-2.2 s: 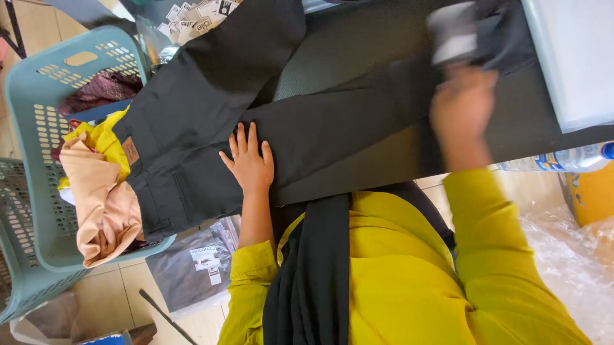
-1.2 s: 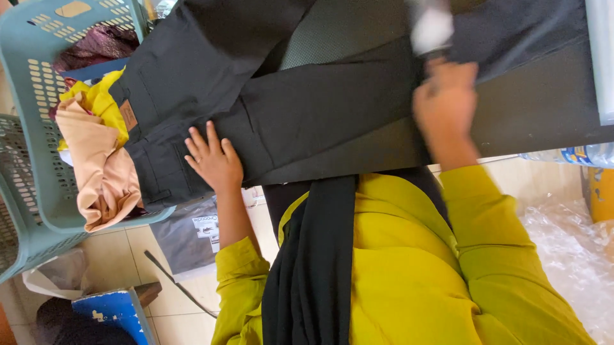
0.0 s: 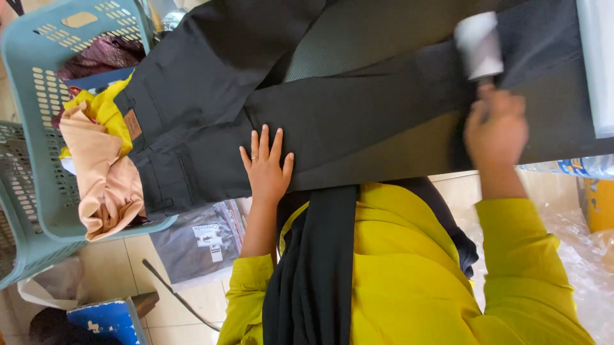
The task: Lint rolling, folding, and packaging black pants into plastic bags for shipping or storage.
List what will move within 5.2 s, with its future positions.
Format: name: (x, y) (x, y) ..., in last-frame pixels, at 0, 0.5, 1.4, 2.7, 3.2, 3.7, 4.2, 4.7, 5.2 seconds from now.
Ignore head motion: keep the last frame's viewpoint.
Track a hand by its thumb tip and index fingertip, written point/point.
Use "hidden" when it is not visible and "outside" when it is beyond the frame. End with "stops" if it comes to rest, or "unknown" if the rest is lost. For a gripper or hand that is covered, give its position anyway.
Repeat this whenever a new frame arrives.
lint roller: (482, 59) (438, 110) (358, 120) (280, 154) (284, 215) (273, 241) (270, 208) (275, 241) (278, 160)
left hand: (291, 152)/(280, 130) (293, 151)/(286, 129) (244, 131)/(228, 120) (217, 142)/(200, 128) (217, 143)/(201, 128) (217, 144)/(201, 128) (220, 144)/(204, 128) (224, 152)/(209, 130) (222, 156)/(212, 134)
right hand: (479, 106)/(484, 94) (445, 154)/(447, 155) (374, 156)/(383, 151) (304, 181)/(310, 174) (307, 210)/(305, 205) (296, 239)/(293, 234) (292, 222)/(290, 211) (295, 238)/(289, 228) (305, 184)/(308, 176)

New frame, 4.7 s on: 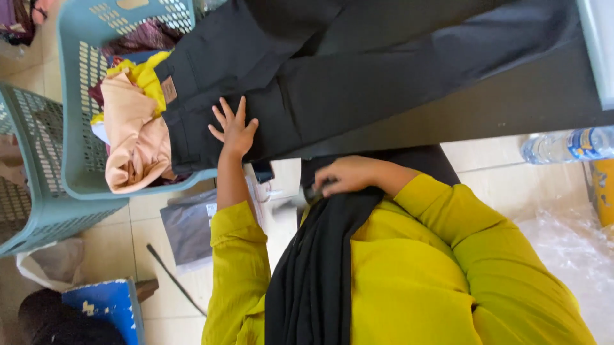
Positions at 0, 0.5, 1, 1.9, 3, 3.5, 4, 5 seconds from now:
black pants: (288, 77) (283, 76) (283, 75) (282, 79) (302, 71) (300, 78) (357, 63) (363, 78)
lint roller: (301, 198) (309, 122) (315, 115) (307, 165) outside stops
left hand: (255, 119)/(242, 98) (253, 123)/(245, 103) (251, 121)/(248, 103) (265, 119)/(251, 106) (234, 47)/(217, 32) (211, 40)/(198, 39) (190, 89)/(188, 81) (229, 139)/(225, 133)
right hand: (321, 194)/(315, 188) (333, 144)/(336, 139) (335, 139)/(338, 131) (335, 169)/(334, 163) outside outside unknown

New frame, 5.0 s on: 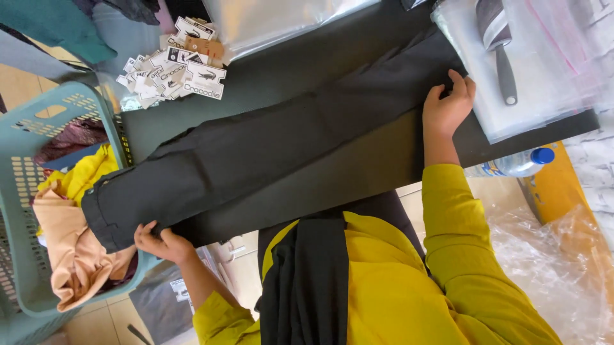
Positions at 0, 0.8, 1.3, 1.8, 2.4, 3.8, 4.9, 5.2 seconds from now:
black pants: (278, 142) (264, 148) (260, 150) (262, 139) (302, 119) (295, 127) (308, 117) (303, 116)
lint roller: (498, 40) (498, 40) (498, 40) (498, 40) (498, 40) (331, 71) (277, 130) (379, 42)
left hand: (162, 229)/(156, 226) (93, 222)/(74, 230) (91, 226)/(94, 221) (89, 226)/(86, 232) (167, 256)/(173, 254) (215, 167)/(202, 150) (193, 182)/(163, 171) (192, 180)/(163, 169)
right hand: (446, 85)/(452, 72) (449, 85)/(455, 82) (418, 93)/(434, 93) (444, 61)/(450, 53) (506, 81)/(529, 63) (343, 101)/(355, 100) (305, 144)/(305, 141) (372, 80)/(380, 71)

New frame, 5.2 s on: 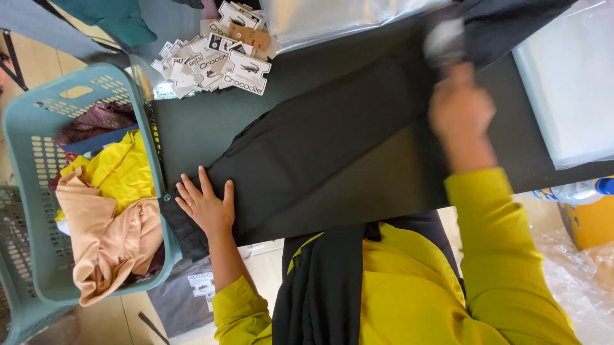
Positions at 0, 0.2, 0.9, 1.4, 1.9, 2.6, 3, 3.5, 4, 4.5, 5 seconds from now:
black pants: (341, 120) (339, 119) (334, 133) (341, 121) (342, 118) (343, 124) (342, 125) (343, 122) (341, 121) (341, 117) (345, 115)
lint roller: (448, 53) (298, 185) (339, 128) (315, 166) (337, 151) (350, 175) (508, 55) (487, 64) (387, 123) (353, 180) outside
left hand: (228, 182)/(199, 168) (229, 182)/(198, 169) (229, 184)/(200, 171) (229, 184)/(200, 172) (229, 184)/(201, 171) (230, 182)/(202, 169) (228, 182)/(201, 170) (229, 182)/(201, 170) (228, 182)/(200, 170) (252, 184)/(221, 172) (258, 184)/(227, 169)
right hand: (435, 93)/(444, 84) (332, 191)/(322, 179) (368, 152)/(373, 146) (349, 178)/(338, 171) (373, 175)/(372, 176) (375, 191)/(370, 186) (481, 105)/(488, 96) (471, 105)/(476, 95) (406, 146)/(406, 148) (382, 178)/(372, 176) outside

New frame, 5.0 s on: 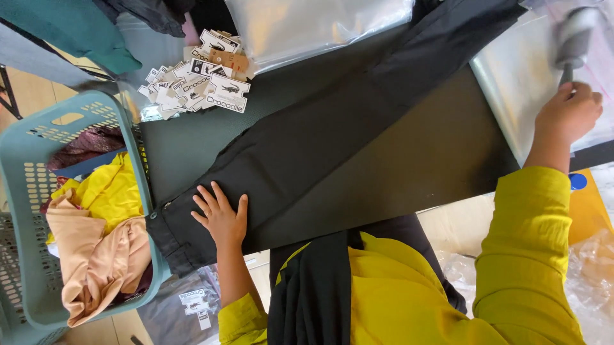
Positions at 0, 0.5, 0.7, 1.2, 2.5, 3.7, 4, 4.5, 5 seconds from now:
black pants: (324, 127) (322, 128) (321, 128) (283, 167) (272, 194) (262, 191) (265, 193) (297, 147) (341, 131)
lint roller: (573, 53) (547, 83) (547, 83) (547, 83) (547, 83) (547, 83) (547, 83) (547, 83) (575, 56)
left hand: (243, 196)/(212, 183) (243, 195)/(212, 183) (244, 195)/(214, 183) (247, 195)/(215, 184) (341, 182)/(334, 156) (302, 230)/(317, 217) (217, 202)/(198, 201) (254, 187)/(251, 196) (277, 157)/(269, 149)
right hand: (572, 85)/(574, 81) (457, 46)/(460, 53) (441, 49)/(452, 42) (331, 176)/(327, 141) (286, 186)/(267, 169) (282, 178)/(281, 137) (282, 212)/(271, 181) (308, 121)/(308, 87) (540, 87)/(570, 69)

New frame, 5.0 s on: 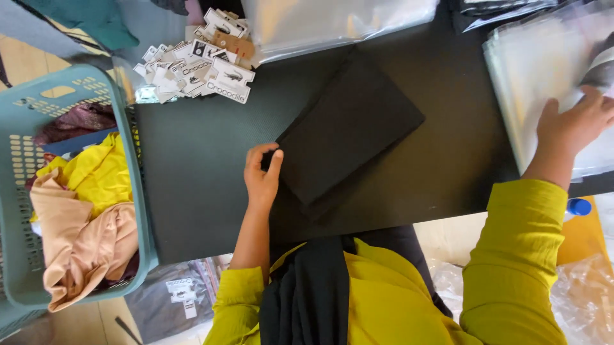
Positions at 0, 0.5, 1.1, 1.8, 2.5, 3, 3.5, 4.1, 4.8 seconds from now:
black pants: (345, 132) (344, 132) (342, 128) (333, 138) (333, 139) (335, 136) (337, 136) stops
lint roller: (600, 77) (347, 141) (303, 179) (327, 128) (363, 115) (387, 112) (416, 125) (405, 136) (333, 208)
left hand: (277, 153)/(269, 144) (272, 156)/(270, 154) (270, 159)/(264, 162) (267, 161)/(264, 165) (267, 161)/(267, 168) (268, 161)/(267, 168) (269, 161)/(268, 167) (269, 163)/(271, 164) (278, 161)/(265, 148)
right hand: (554, 103)/(587, 87) (373, 158)/(373, 157) (340, 170)/(342, 165) (365, 142)/(367, 137) (388, 125)/(390, 122) (401, 117)/(403, 117) (434, 138)/(430, 135) (420, 147)/(414, 144) (372, 192)/(370, 192)

